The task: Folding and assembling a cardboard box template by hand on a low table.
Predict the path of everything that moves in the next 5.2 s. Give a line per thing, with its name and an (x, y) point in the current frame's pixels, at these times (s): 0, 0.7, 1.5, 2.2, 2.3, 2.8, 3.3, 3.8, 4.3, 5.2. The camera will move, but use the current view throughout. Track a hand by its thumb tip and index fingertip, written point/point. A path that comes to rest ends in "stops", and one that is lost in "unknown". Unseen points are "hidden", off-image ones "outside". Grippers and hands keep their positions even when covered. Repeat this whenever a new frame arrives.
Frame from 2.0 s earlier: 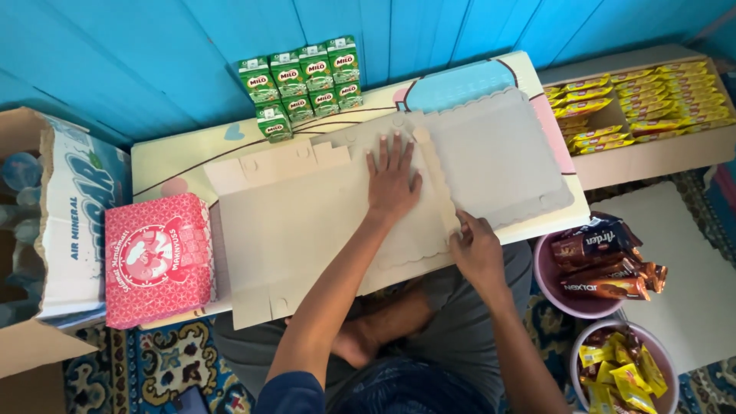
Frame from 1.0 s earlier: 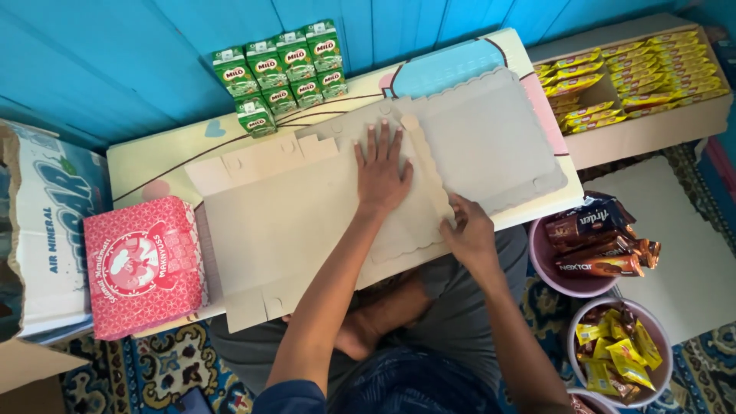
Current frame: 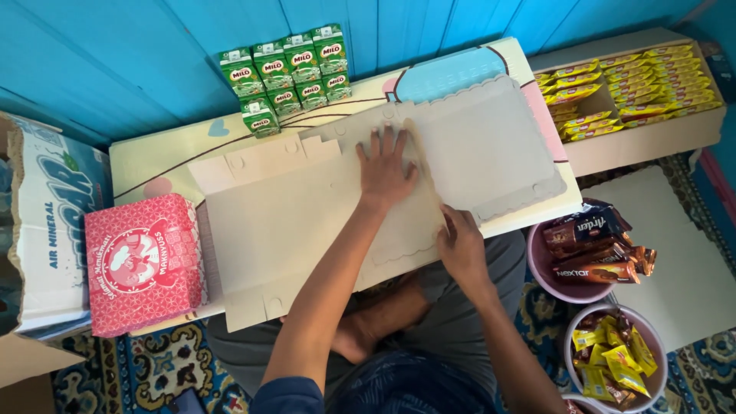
left hand: (412, 168)/(404, 133) (411, 164)/(404, 127) (411, 163)/(415, 127) (410, 162)/(413, 132) (409, 163)/(413, 133) (409, 164)/(411, 133) (403, 235)/(404, 215) (384, 264)/(379, 242) (380, 257)/(375, 237) (380, 246)/(376, 243)
right hand: (445, 229)/(443, 205) (443, 231)/(435, 207) (443, 231)/(433, 206) (450, 225)/(452, 194) (452, 224)/(451, 197) (454, 223)/(447, 208) (449, 231)/(439, 220) (433, 250)/(433, 230) (434, 247)/(430, 225) (431, 229)/(428, 223)

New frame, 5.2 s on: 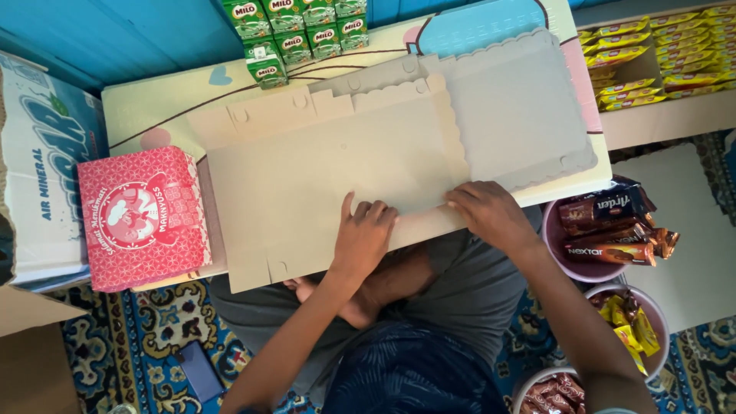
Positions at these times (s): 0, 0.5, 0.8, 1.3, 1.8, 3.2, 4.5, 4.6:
left hand: (394, 218)/(390, 215) (398, 216)/(394, 209) (402, 212)/(398, 208) (405, 210)/(398, 206) (405, 210)/(398, 204) (400, 217)/(397, 205) (380, 179)/(348, 147) (380, 178)/(344, 147)
right hand: (451, 203)/(448, 196) (446, 201)/(444, 194) (441, 207)/(440, 200) (440, 206)/(438, 200) (423, 210)/(428, 202) (446, 208)/(447, 199) (425, 216)/(424, 208) (418, 220)/(415, 210)

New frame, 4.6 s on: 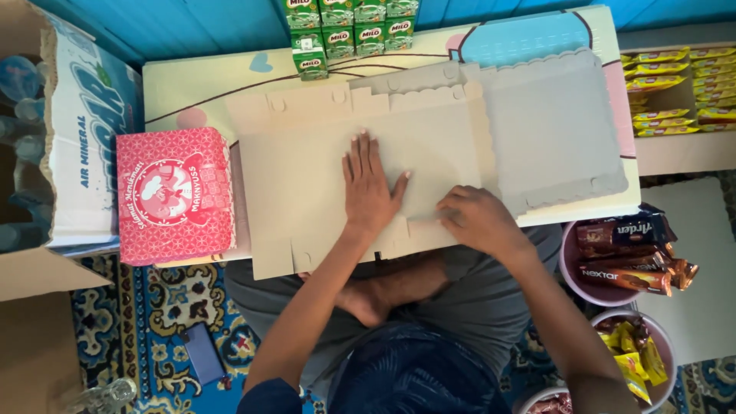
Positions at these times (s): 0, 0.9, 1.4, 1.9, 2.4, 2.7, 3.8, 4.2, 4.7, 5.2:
left hand: (410, 175)/(377, 141) (410, 174)/(379, 146) (408, 174)/(378, 146) (409, 175)/(377, 147) (409, 176)/(377, 145) (410, 176)/(378, 145) (432, 217)/(416, 178) stops
right hand: (443, 220)/(441, 211) (423, 223)/(424, 214) (432, 224)/(434, 215) (450, 215)/(453, 209) (465, 213)/(467, 207) (469, 217)/(471, 207) (474, 209)/(477, 202) (475, 206)/(476, 196) (471, 206)/(473, 198) (464, 211)/(464, 204)

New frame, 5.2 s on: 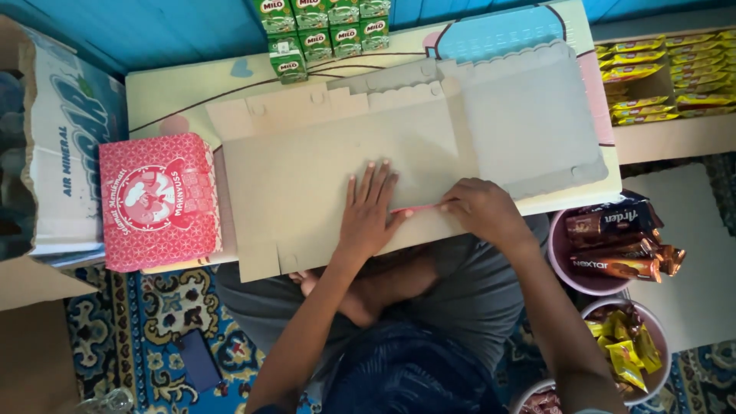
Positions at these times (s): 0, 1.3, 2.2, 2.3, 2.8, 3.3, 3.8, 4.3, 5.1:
left hand: (414, 212)/(397, 175) (378, 188)/(363, 153) stops
right hand: (447, 207)/(447, 201) (411, 213)/(410, 209) (419, 218)/(419, 214) (421, 214)/(422, 212) (436, 212)/(436, 207) (446, 207)/(445, 205) (451, 209)/(452, 204) (454, 211)/(452, 204) (446, 211)/(444, 204)

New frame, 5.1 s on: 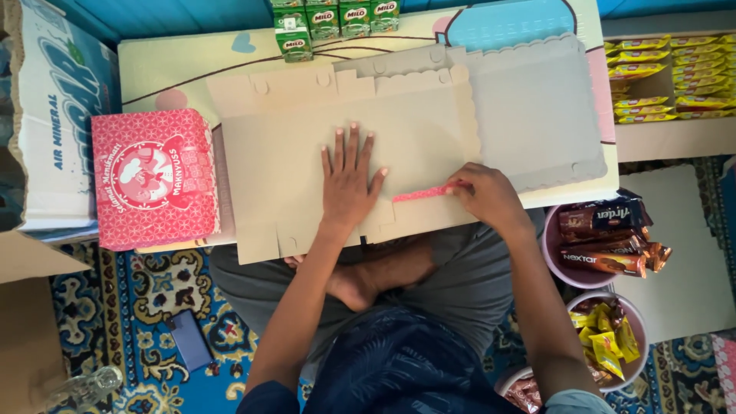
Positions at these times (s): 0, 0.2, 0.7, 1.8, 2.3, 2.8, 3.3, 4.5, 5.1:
flat die-cut cardboard box template: (350, 160) (348, 159) (349, 159) (354, 156) (352, 158) (349, 157) (353, 157) (357, 159) (364, 157)
left hand: (384, 171)/(371, 135) (384, 170)/(371, 135) (385, 171)/(371, 135) (388, 169)/(373, 132) (388, 166)/(375, 128) (389, 162)/(375, 127) (387, 164)/(375, 129) (359, 235)/(341, 204) (366, 233)/(350, 202)
right hand: (454, 194)/(451, 188) (448, 196)/(446, 189) (431, 199)/(431, 195) (444, 95)/(442, 72) (447, 80)/(445, 65) (449, 82)/(453, 80) (450, 71)/(449, 65) (436, 202)/(433, 199) (443, 196)/(440, 193)

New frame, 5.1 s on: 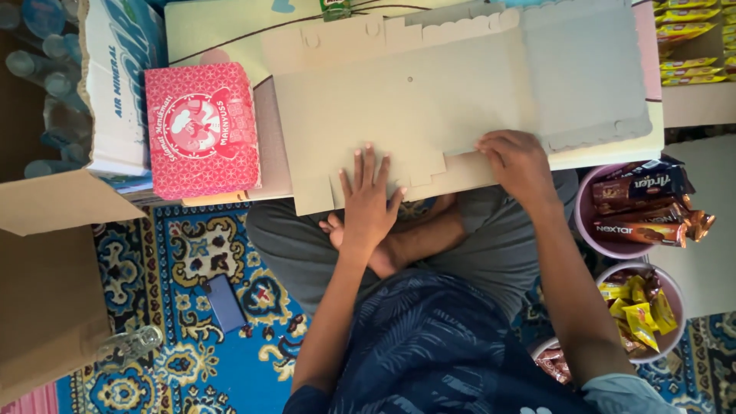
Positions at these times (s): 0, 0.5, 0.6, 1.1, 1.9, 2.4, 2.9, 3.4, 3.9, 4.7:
left hand: (403, 188)/(387, 157) (420, 184)/(413, 155) (422, 184)/(414, 153) (420, 179)/(414, 148) (419, 177)/(412, 145) (414, 165)/(410, 156) (413, 151)/(407, 148) (419, 162)/(399, 113) (426, 172)/(400, 113) (424, 173)/(399, 112)
right hand: (483, 150)/(481, 147) (460, 161)/(456, 147) (454, 159)/(449, 147) (449, 158)/(448, 154) (444, 159)/(444, 151) (440, 159)/(446, 148) (437, 153)/(442, 133) (430, 147)/(437, 147) (424, 155)/(427, 149) (419, 151)/(417, 144)

